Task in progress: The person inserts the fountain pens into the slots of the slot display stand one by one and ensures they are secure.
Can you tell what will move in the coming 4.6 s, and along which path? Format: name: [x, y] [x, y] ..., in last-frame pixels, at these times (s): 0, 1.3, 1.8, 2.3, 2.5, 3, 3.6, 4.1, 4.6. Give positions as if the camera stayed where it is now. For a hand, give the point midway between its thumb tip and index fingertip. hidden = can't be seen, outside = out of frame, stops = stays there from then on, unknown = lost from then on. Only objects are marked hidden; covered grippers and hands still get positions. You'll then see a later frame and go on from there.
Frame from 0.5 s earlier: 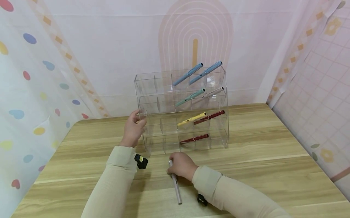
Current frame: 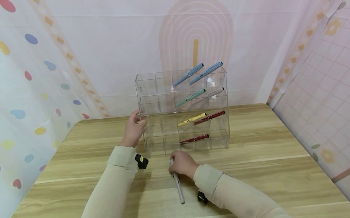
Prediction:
white fountain pen: [178, 182] [188, 165] [205, 150] [220, 141] [223, 136] [224, 130] [217, 133] [214, 135] [212, 136]
right hand: [162, 166] [180, 143] [201, 132] [218, 125] [224, 123] [229, 121] [219, 127] [213, 131] [211, 132]

